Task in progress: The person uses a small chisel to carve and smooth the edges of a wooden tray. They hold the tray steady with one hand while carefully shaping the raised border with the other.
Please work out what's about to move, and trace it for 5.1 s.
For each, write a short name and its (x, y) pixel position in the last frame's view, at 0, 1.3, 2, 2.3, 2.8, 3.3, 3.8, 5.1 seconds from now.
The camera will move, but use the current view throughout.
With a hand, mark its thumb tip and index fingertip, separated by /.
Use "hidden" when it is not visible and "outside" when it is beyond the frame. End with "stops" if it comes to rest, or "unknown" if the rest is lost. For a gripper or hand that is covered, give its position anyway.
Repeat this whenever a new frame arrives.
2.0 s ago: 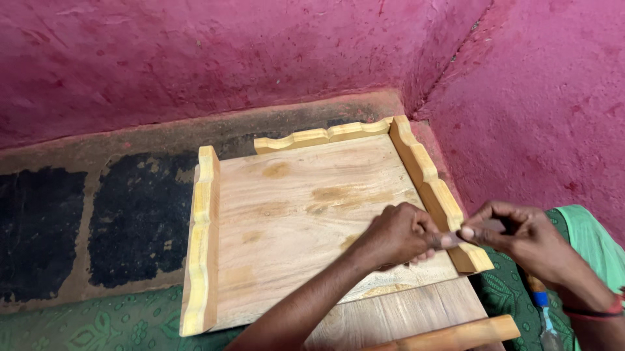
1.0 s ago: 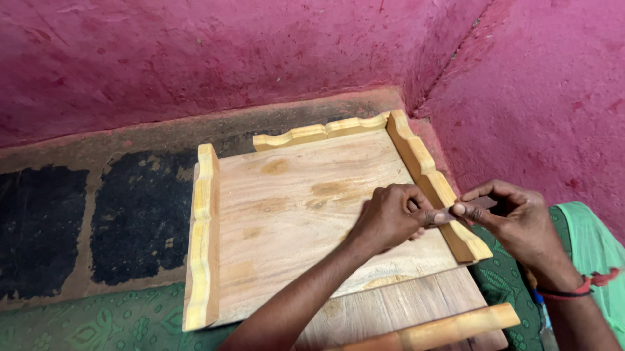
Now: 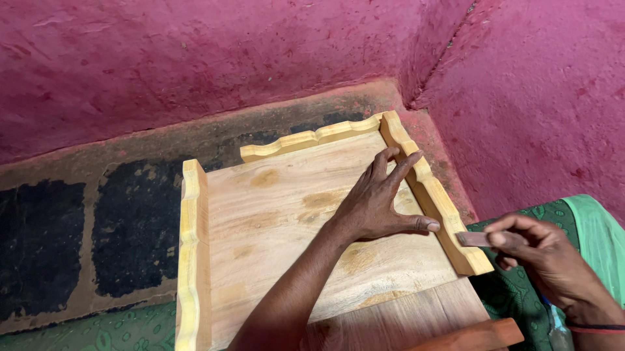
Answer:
small flat metal chisel blade: (484, 239) (480, 243) (471, 242) (462, 224) (479, 253) (487, 269) (481, 267) (513, 265)
left hand: (433, 236)/(417, 154) (441, 248)/(432, 161) (441, 250)/(433, 163) (443, 250)/(433, 168) (446, 255)/(440, 174) (445, 256)/(435, 176) stops
right hand: (501, 239)/(493, 239) (471, 232)/(470, 231) (466, 238)/(471, 235) (474, 231)/(473, 229) (479, 260)/(479, 255) (484, 265)/(484, 258) (479, 276)/(480, 269) (539, 273)/(529, 264)

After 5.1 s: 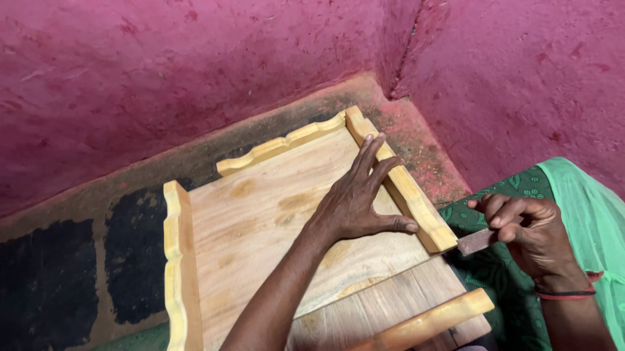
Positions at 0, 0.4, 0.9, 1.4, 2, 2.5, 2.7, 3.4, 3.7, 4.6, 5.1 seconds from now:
small flat metal chisel blade: (483, 238) (461, 241) (475, 241) (489, 210) (482, 166) (462, 183) (462, 184) (463, 189) (428, 192) (419, 192) (418, 190)
wooden tray with scalloped borders: (301, 239) (299, 242) (300, 241) (299, 234) (302, 235) (300, 226) stops
left hand: (412, 238)/(396, 162) (413, 238)/(397, 162) (412, 236)/(398, 161) (419, 245)/(421, 173) (408, 206)/(396, 150) (406, 194)/(399, 147) (406, 195)/(398, 148) (404, 197)/(398, 148) (405, 194)/(399, 144) (402, 193)/(396, 145) (401, 192)/(396, 144)
right hand: (507, 241)/(499, 234) (463, 243)/(466, 235) (466, 242)/(474, 234) (492, 205)/(492, 207) (490, 168)/(486, 159) (460, 188)/(461, 181) (462, 185)/(463, 182) (461, 186)/(462, 183) (444, 195)/(445, 191) (430, 195)/(433, 189) (431, 192)/(436, 188)

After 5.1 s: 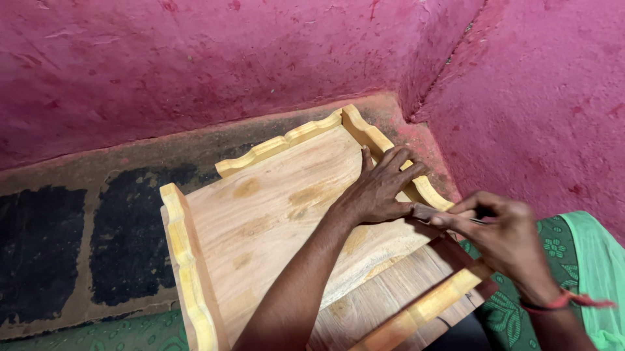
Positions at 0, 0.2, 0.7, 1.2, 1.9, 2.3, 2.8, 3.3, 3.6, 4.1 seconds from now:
small flat metal chisel blade: (445, 217) (489, 226) (487, 229) (505, 222) (450, 213) (447, 214) (461, 230) (438, 211) (452, 219) (456, 214)
left hand: (428, 217)/(427, 167) (429, 221)/(426, 169) (428, 222)/(428, 172) (430, 228)/(429, 175) (435, 231)/(435, 176) (432, 227)/(437, 174) (432, 228)/(436, 175) (432, 234)/(434, 180) (433, 237)/(431, 183) (429, 253)/(435, 192)
right hand: (460, 222)/(465, 219) (489, 227)/(495, 227) (489, 227)/(498, 229) (511, 226)/(516, 228) (461, 211)/(459, 214) (459, 215)/(462, 216) (452, 223)/(456, 222) (447, 215)/(451, 212) (470, 215)/(467, 215) (476, 210)/(472, 212)

